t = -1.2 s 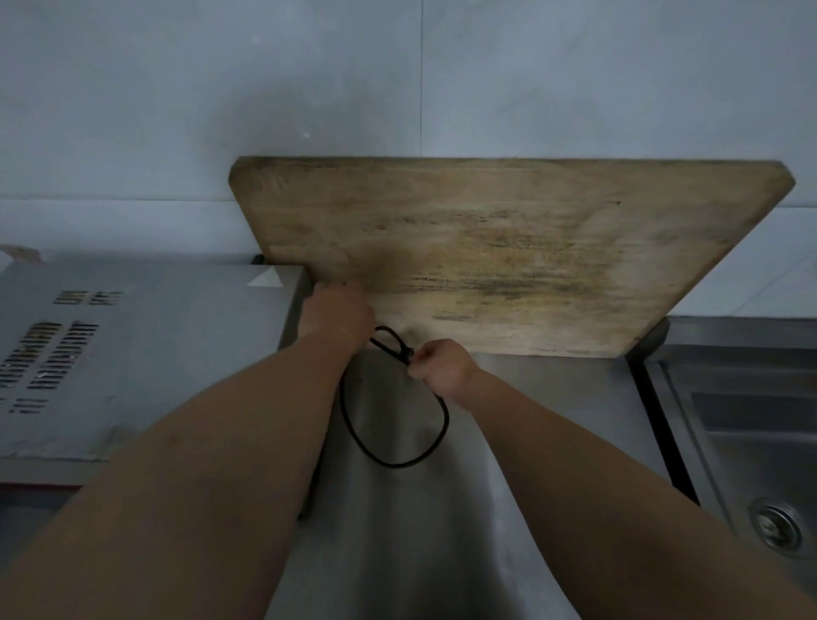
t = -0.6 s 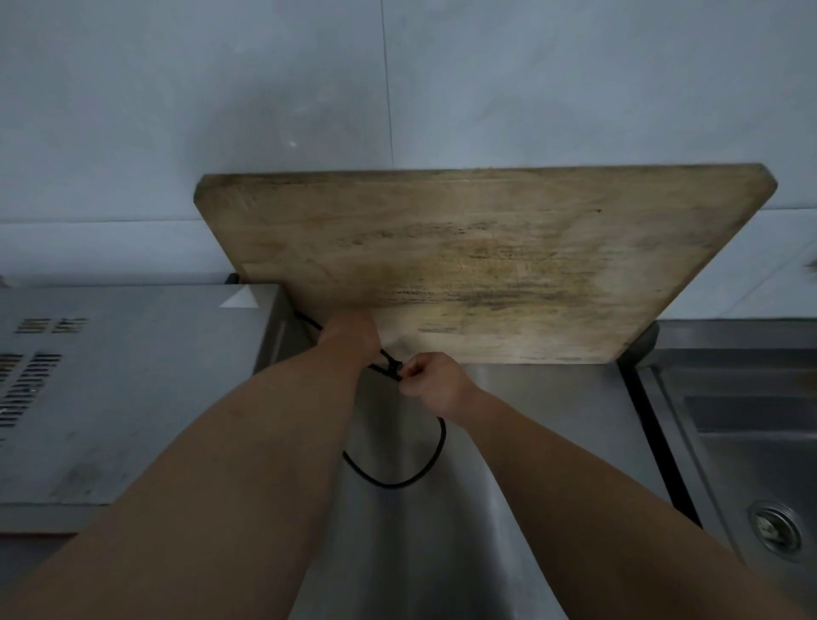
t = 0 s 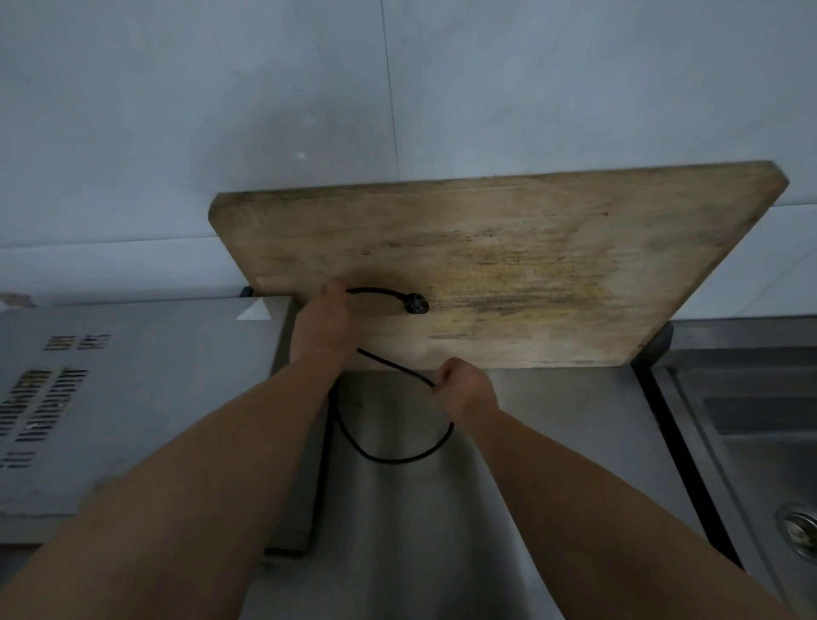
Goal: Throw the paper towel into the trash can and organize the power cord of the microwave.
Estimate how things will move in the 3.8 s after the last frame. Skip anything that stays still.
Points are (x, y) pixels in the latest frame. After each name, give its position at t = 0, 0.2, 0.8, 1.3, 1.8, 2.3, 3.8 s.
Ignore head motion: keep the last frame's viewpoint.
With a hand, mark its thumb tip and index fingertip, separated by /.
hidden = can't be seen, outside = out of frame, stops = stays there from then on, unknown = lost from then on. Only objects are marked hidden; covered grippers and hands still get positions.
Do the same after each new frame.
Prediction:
black power cord: (447, 415) (423, 411) (426, 436) (435, 432) (477, 387) (471, 364) (497, 365)
left hand: (340, 301)/(341, 291) (338, 318)/(343, 300) (323, 409)/(319, 396) (311, 456)/(301, 440) (356, 433)/(352, 425) (404, 410)/(406, 384) (375, 396)/(380, 382)
right hand: (439, 388)/(438, 383) (445, 372)/(444, 356) (445, 372)/(442, 362) (393, 470)/(387, 451) (475, 426)/(473, 417) (480, 410)/(468, 371) (481, 406)/(481, 378)

